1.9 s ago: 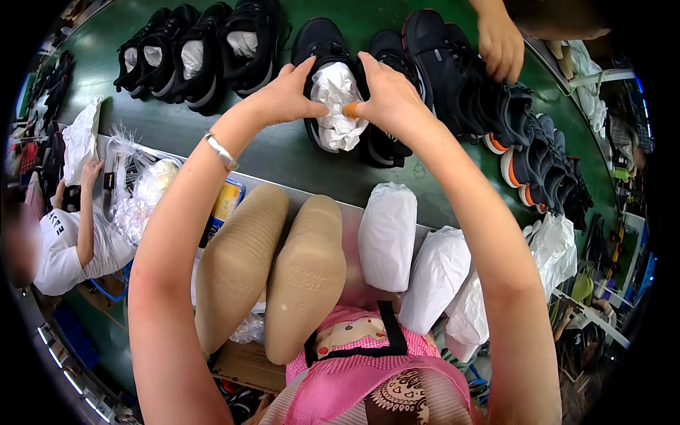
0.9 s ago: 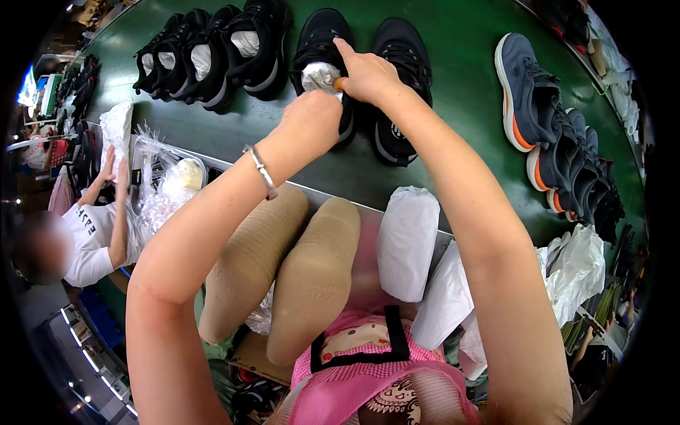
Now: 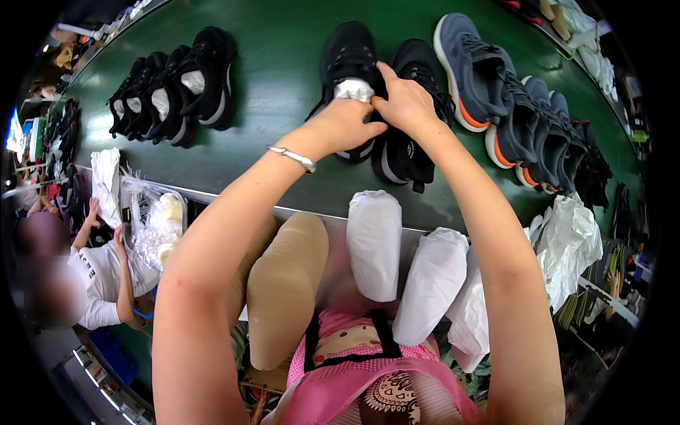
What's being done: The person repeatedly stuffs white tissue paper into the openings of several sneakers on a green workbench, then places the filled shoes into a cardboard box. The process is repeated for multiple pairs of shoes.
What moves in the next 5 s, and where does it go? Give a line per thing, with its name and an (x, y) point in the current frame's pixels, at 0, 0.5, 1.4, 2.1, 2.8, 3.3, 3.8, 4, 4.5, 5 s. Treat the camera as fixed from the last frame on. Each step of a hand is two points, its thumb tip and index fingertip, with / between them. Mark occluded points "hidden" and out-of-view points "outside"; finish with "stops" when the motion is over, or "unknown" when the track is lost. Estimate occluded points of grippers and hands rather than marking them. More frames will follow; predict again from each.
black sneaker: (351, 80) (353, 70) (352, 76) (346, 74) (335, 93) (359, 92) stops
black sneaker: (412, 112) (412, 112) (412, 112) (412, 112) (410, 124) (421, 123) stops
crumpled white paper stuffing: (353, 91) (361, 99) (347, 101) (345, 90) (327, 89) (340, 90) stops
white paper-covered shoe form: (374, 244) (374, 244) (374, 244) (374, 244) (374, 244) (389, 251) (384, 265) (405, 273) (451, 279) (502, 266)
left hand: (379, 128)/(373, 113) (350, 67)/(358, 81) (333, 64)/(348, 84) (323, 60)/(343, 66) (317, 60)/(332, 68) (417, 244)/(425, 216) (471, 241)/(448, 244) (487, 213)/(465, 215) (509, 341)/(502, 299) (548, 308)/(547, 282)
right hand: (376, 100)/(385, 64) (369, 119)/(387, 77) (356, 123)/(374, 96) (363, 108)/(371, 87) (427, 178)/(426, 162) (465, 267)/(481, 252) (428, 284)/(445, 254) (503, 285)/(509, 260) (530, 355)/(533, 344) (544, 266)/(553, 258)

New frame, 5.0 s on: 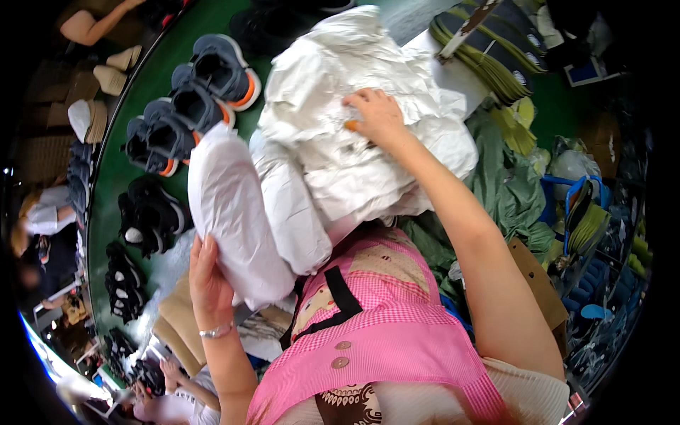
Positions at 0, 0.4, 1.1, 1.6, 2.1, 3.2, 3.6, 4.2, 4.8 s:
white paper-covered shoe form: (236, 218) (240, 200) (225, 146) (238, 102) (305, 114) hidden hidden (277, 80) (254, 81)
white tissue paper sheet: (356, 106) (405, 87) (417, 9) (384, 131) (404, 61) (244, 142) (274, 151) (258, 103) (241, 101)
left hand: (208, 241)/(210, 214) (221, 222)/(224, 200) (189, 170)/(201, 150) (209, 116)/(227, 107) (280, 110)/(295, 107) (246, 116)/(271, 94) (259, 119)/(283, 97) (213, 90)/(249, 69) (167, 102)/(222, 60)
right hand: (350, 121)/(348, 102) (407, 84)/(408, 70) outside (425, 85)/(427, 61) (506, 36)/(540, 11) (241, 157)/(243, 17) (286, 174)/(334, 53) (262, 140)/(278, 38) (292, 75)/(274, 88)

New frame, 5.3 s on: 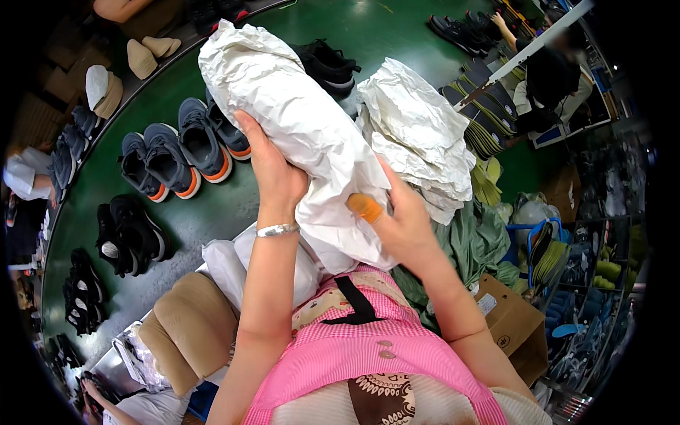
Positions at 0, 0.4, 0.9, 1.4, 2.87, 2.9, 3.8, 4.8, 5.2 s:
black sneaker: (139, 228) (139, 228) (139, 228) (139, 228) (139, 228) (139, 228) (139, 228) (157, 205) (182, 180)
white paper-covered shoe form: (297, 122) (333, 109) (434, 158) (345, 135) (213, 211) (197, 215) (260, 200) (264, 172) (246, 170)
white tissue paper sheet: (303, 138) (329, 103) (439, 153) (339, 125) (212, 212) (196, 215) (255, 197) (258, 171) (241, 169)
grey sneaker with orange heel: (142, 168) (142, 168) (142, 168) (142, 168) (142, 168) (142, 168) (163, 171) (229, 126) (229, 126)
grey sneaker with orange heel: (171, 160) (171, 160) (171, 160) (171, 160) (171, 160) (171, 160) (198, 155) (264, 109) (264, 109)
left hand: (238, 110)/(275, 87) (293, 118)/(314, 92) (376, 180)/(384, 158) (317, 151)/(330, 138) (179, 193)/(173, 205) (169, 195)/(169, 212) (192, 168)/(188, 172) (183, 208)/(176, 212) (196, 190)/(178, 178)
right hand: (361, 196)/(362, 169) (360, 185)/(365, 157) (418, 166)/(388, 150) (392, 136)/(374, 130) (238, 222)/(219, 178) (227, 229)/(205, 185) (303, 224)/(298, 175) (291, 198)/(301, 159) (269, 182)/(277, 158)

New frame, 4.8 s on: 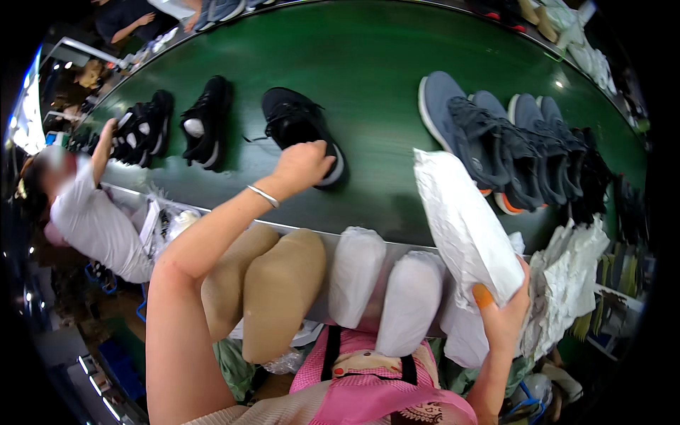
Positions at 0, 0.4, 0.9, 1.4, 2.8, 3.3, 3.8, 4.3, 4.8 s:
black sneaker: (301, 132) (360, 138) (349, 133) (347, 135) (380, 133) (379, 138) (376, 132) (373, 121) (277, 124)
white paper-covered shoe form: (470, 228) (453, 207) (403, 173) (395, 151) (377, 152) (379, 150) (374, 142) (368, 123) (277, 128)
white tissue paper sheet: (467, 225) (452, 205) (395, 171) (390, 154) (375, 157) (378, 150) (373, 142) (368, 123) (256, 124)
left hand: (330, 160)/(317, 156) (367, 162)/(357, 131) (342, 127)/(349, 115) (366, 124)/(360, 122) (361, 133)/(355, 93) (373, 168)/(353, 155) (378, 165)/(364, 152) (369, 141)/(356, 141) (251, 113)/(235, 107)
right hand: (476, 287)/(511, 253) (474, 254)/(490, 225) (436, 184)/(435, 178) (409, 163)/(444, 144) (381, 167)/(400, 122) (391, 169)/(406, 146) (378, 162)/(398, 112) (370, 132)/(386, 97) (550, 287)/(552, 275)

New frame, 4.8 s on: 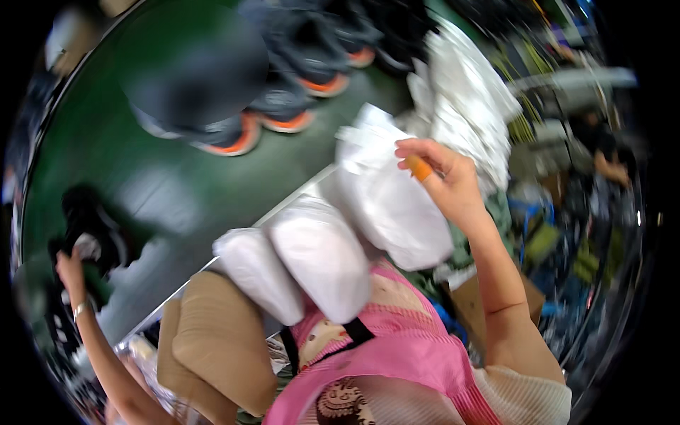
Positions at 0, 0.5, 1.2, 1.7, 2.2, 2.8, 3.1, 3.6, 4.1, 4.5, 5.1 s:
white paper-covered shoe form: (87, 246) hidden hidden hidden (85, 261) stops
grey sneaker with orange heel: (202, 117) (202, 117) (202, 117) (202, 117) (202, 117) (202, 117) (170, 135) (262, 60) (270, 67) (267, 72) (264, 72)
grey sneaker with orange heel: (271, 90) (271, 90) (271, 90) (271, 90) (271, 90) (271, 90) (227, 111) (328, 52) (330, 62) stops
grey sneaker with orange heel: (269, 49) (269, 49) (269, 49) (269, 49) (269, 49) (269, 49) (269, 49) (357, 17) (353, 26) stops
grey sneaker with orange heel: (304, 18) (304, 18) (304, 18) (304, 18) (304, 18) (304, 18) (304, 18) outside (380, 6) stops
shoe form with torn white paper cover: hidden (400, 228) (379, 230) (469, 267) (436, 197) (427, 172) (435, 167) stops
left hand: (79, 242)/(71, 247) (448, 296)/(445, 268) (380, 231)/(374, 230) (467, 242)/(457, 247) (445, 147)/(420, 134) (267, 137)/(218, 121) (214, 125)/(199, 126) (329, 70)/(301, 71) (254, 53)/(246, 49) (247, 38)/(254, 48) (247, 40)/(251, 53)
right hand: (413, 164)/(404, 148) (426, 261)/(426, 258) (373, 239)/(370, 240) (462, 303)/(475, 282) (451, 243)/(480, 202) (443, 175)/(429, 139) (331, 117)/(336, 104) (403, 46)/(412, 46) (279, 38)/(271, 34) stops

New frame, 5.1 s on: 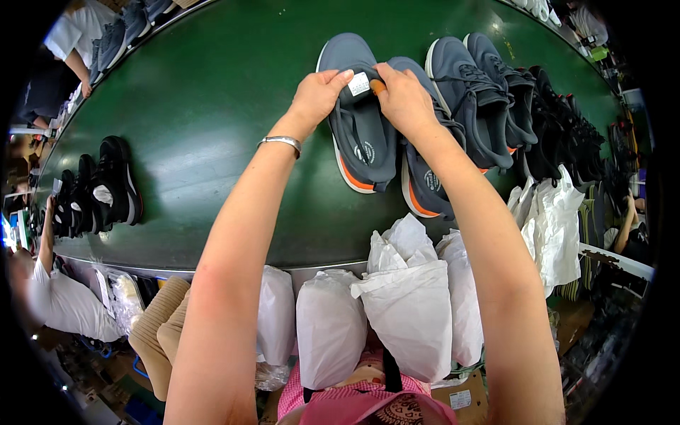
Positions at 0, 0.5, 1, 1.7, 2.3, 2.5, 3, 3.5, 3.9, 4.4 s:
white paper-covered shoe form: (274, 314) (274, 314) (295, 338) (296, 336) (342, 341) (427, 357) (601, 317) (507, 373) (505, 371) (502, 367)
white tissue paper sheet: hidden hidden hidden hidden (572, 263) (557, 236) (589, 351) (499, 370) (482, 400) (466, 383)
left hand: (352, 71)/(351, 85) (271, 223)/(259, 214) (282, 263)/(282, 261) (268, 272)/(274, 270) (301, 336)/(303, 308) (382, 359)/(377, 323) (570, 272)/(571, 252) (486, 326)/(489, 286) (499, 346)/(496, 283) (462, 216)/(452, 208)
right hand: (381, 84)/(379, 71) (391, 224)/(382, 195) (301, 295)/(301, 281) (290, 314)/(285, 291) (532, 247)/(549, 229) (524, 232)/(531, 225) (575, 323)/(576, 308) (491, 327)/(508, 301) (476, 332)/(500, 279) (471, 365)/(535, 277)

